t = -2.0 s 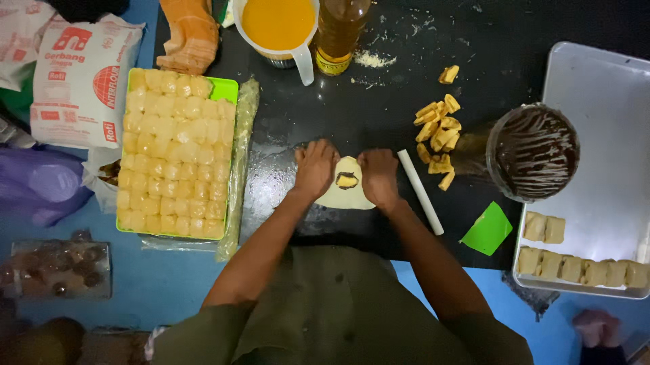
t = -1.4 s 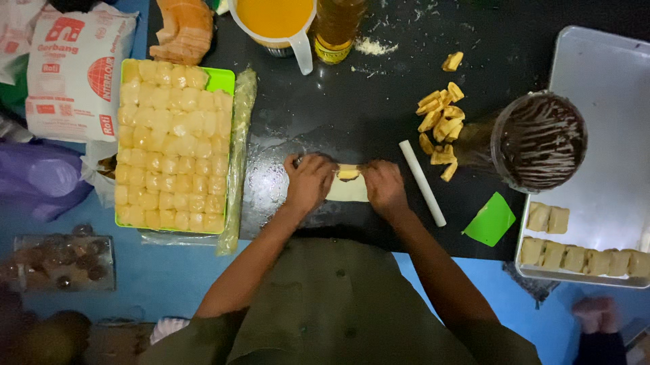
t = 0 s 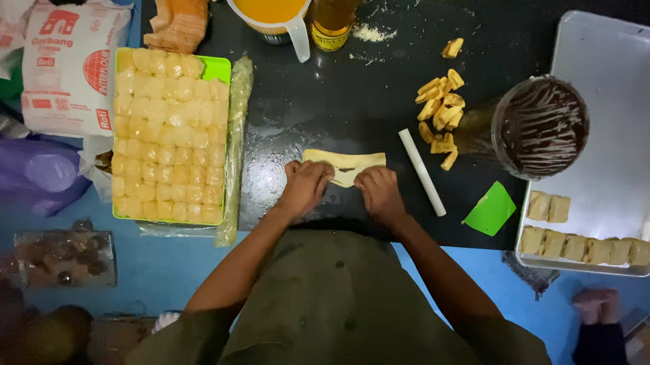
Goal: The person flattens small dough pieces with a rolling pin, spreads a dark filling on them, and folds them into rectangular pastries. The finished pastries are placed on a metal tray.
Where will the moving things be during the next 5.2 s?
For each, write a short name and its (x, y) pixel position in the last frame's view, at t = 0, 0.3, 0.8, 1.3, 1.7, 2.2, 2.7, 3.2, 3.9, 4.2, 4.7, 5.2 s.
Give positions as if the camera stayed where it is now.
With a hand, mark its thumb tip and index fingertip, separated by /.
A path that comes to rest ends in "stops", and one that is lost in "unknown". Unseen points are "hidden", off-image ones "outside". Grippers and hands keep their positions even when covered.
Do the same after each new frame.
left hand: (333, 178)/(331, 176) (336, 183)/(334, 179) (329, 169)/(332, 163) (303, 160)/(303, 152) (308, 158)/(306, 157) (312, 160)/(308, 157) (322, 164)/(321, 158) (340, 165)/(339, 159) (330, 154)/(331, 145) (337, 168)/(330, 158) (340, 181)/(337, 168) (338, 189)/(327, 157)
right hand: (358, 184)/(358, 181) (351, 189)/(356, 181) (361, 164)/(362, 160) (388, 160)/(392, 155) (386, 162)/(387, 167) (377, 162)/(382, 163) (349, 172)/(347, 158) (358, 173)/(346, 154) (362, 162)/(365, 154) (358, 166)/(363, 159) (350, 180)/(354, 164) (353, 181)/(353, 171)

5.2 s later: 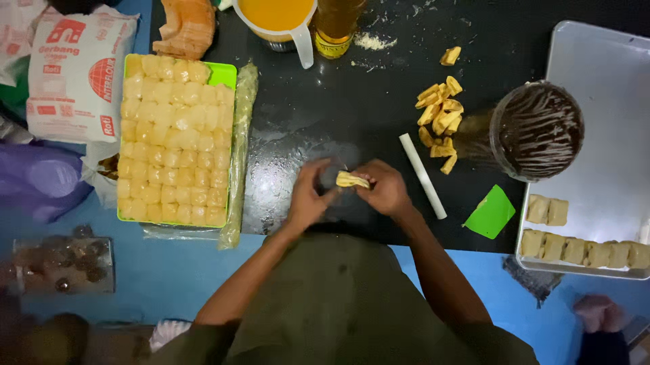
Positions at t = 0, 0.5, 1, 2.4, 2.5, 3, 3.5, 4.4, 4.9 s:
filled pastry dough piece: (351, 180) (371, 182) (432, 204) (579, 214) stops
small yellow dough piece: hidden hidden hidden hidden hidden hidden hidden (211, 73) (201, 82)
left hand: (341, 191)/(330, 160) (376, 181)/(374, 164) (440, 199)/(434, 189) (382, 193)/(380, 190) (379, 197)/(380, 191) (323, 188)/(327, 183) (201, 160)/(201, 153) (94, 183)/(90, 174) (78, 213)/(82, 207)
right hand: (355, 184)/(355, 174) (395, 186)/(402, 170) (440, 208)/(446, 196) (587, 216)/(588, 211) (583, 216)/(590, 212) (567, 200)/(563, 199) (440, 173)/(446, 171) (199, 75)/(210, 56) (196, 79)/(198, 73)

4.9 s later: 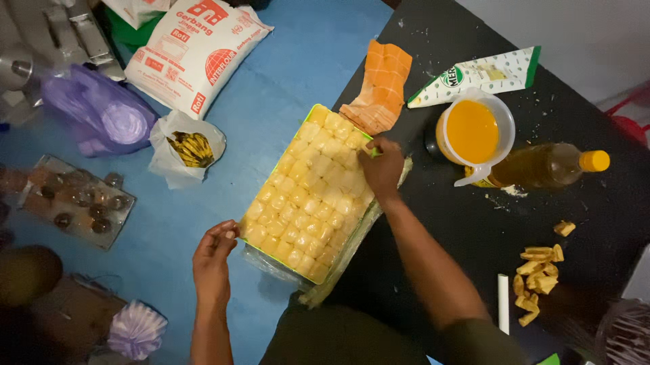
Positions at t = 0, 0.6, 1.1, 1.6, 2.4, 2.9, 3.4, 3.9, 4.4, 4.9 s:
small yellow dough piece: (366, 156) (415, 179) (449, 276) (464, 282) (466, 282) (465, 281) (453, 280) (437, 267) stops
white rolling pin: (504, 305) (504, 305) (504, 305) (504, 305) (503, 316) (476, 283) (480, 283) (445, 276) (455, 256) (424, 284)
left hand: (231, 232)/(232, 225) (265, 242)/(266, 231) (375, 271)/(375, 258) (404, 291)/(405, 277) (464, 317)/(472, 284) (454, 285)/(465, 261) (461, 290)/(459, 271) (457, 292)/(467, 267) (482, 258)/(476, 224) (439, 317)/(447, 280)
right hand: (361, 151)/(368, 149) (424, 181)/(438, 172) (447, 274)/(456, 259) (456, 282)/(481, 260) (494, 307)/(517, 298) (492, 318)/(494, 307) (495, 315)/(500, 307) (465, 299)/(468, 286) (478, 274)/(476, 257) (445, 302)/(450, 289)

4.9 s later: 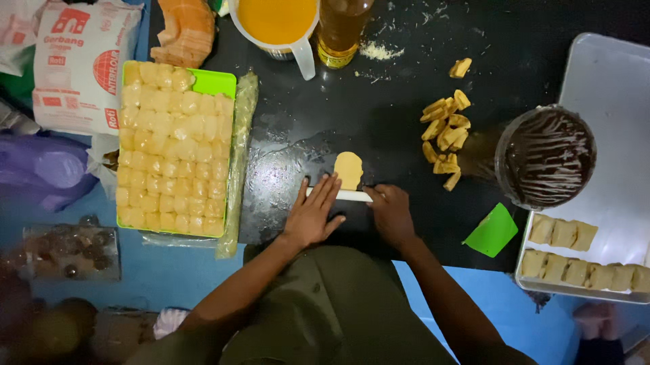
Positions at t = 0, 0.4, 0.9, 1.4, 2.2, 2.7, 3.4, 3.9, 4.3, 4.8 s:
white rolling pin: (346, 195) (362, 159) (355, 187) (396, 176) (351, 186) (356, 184) (344, 187) (375, 187) (326, 183) (341, 188)
left hand: (346, 220)/(340, 182) (359, 155)/(350, 120) (352, 206)/(347, 168) (342, 217)/(346, 181) (369, 215)/(392, 189) (393, 217)/(420, 190) (359, 211)/(382, 183) (434, 223)/(463, 193) (345, 203)/(366, 172) (354, 205)/(376, 177)
right hand: (366, 203)/(365, 188) (373, 166)/(371, 147) (371, 192)/(367, 177) (398, 206)/(406, 193) (343, 219)/(359, 211) (352, 210)/(350, 219) (335, 223)/(354, 210) (362, 222)/(377, 221) (313, 218)/(333, 205) (336, 224)/(356, 207)

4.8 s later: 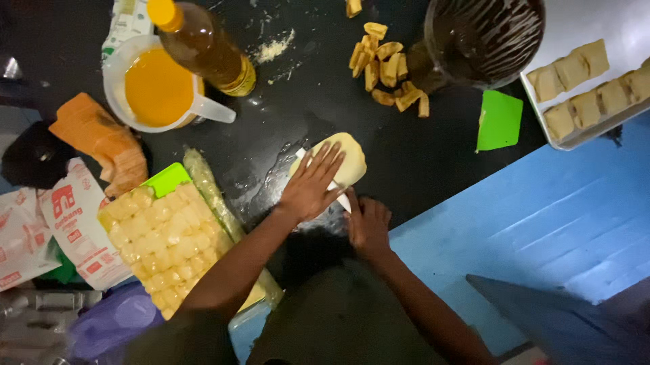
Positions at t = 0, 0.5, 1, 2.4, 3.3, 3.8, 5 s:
white rolling pin: (327, 184) (351, 163) (317, 200) (428, 137) stops
chocolate-coated spoon: hidden hidden hidden outside (477, 26) (503, 12) (411, 121)
left hand: (345, 191)/(345, 154) (406, 146)/(404, 105) (295, 220)/(276, 186) (329, 237)/(313, 224) (318, 223)/(305, 208) (362, 161)/(354, 135) (303, 223)/(301, 206)
right hand: (345, 216)/(352, 190) (369, 198)/(379, 183) (340, 228)/(341, 211) (500, 10)/(506, 16) (466, 29)/(463, 35) (467, 32)/(479, 39) (417, 137)/(407, 122)

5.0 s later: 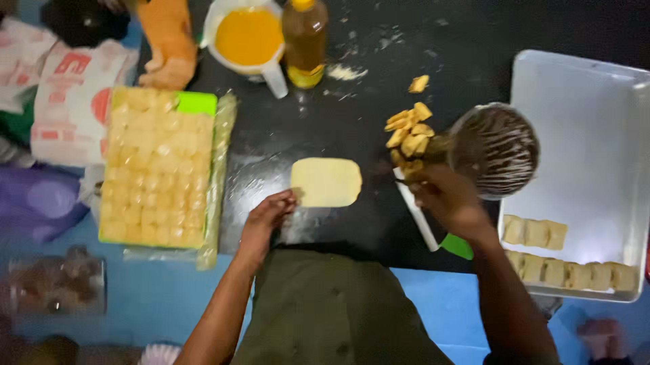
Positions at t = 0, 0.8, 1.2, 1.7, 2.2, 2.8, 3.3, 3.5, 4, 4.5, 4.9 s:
chocolate-coated spoon: (414, 182) (362, 185) (377, 183) (507, 175) (509, 193) stops
banana slice: hidden hidden hidden hidden hidden (355, 178) (322, 183) stops
left hand: (284, 205)/(290, 193) (247, 220)/(253, 208) (253, 219)/(259, 208) (260, 215)/(266, 207) (257, 218)/(263, 208) (263, 216)/(268, 207) (260, 217)/(265, 208) (265, 213)/(271, 204) (296, 174)/(297, 162) (312, 162)/(308, 161) (315, 162)/(309, 161)
right hand: (412, 196)/(411, 181) (360, 190)/(357, 187) (381, 189)/(376, 182) (506, 179)/(516, 167) (413, 177)/(411, 164) (349, 182)/(357, 169) (326, 185)/(327, 180) (320, 185)/(323, 183) (338, 165)/(338, 158) (339, 162)/(343, 160) (339, 162)/(344, 163)

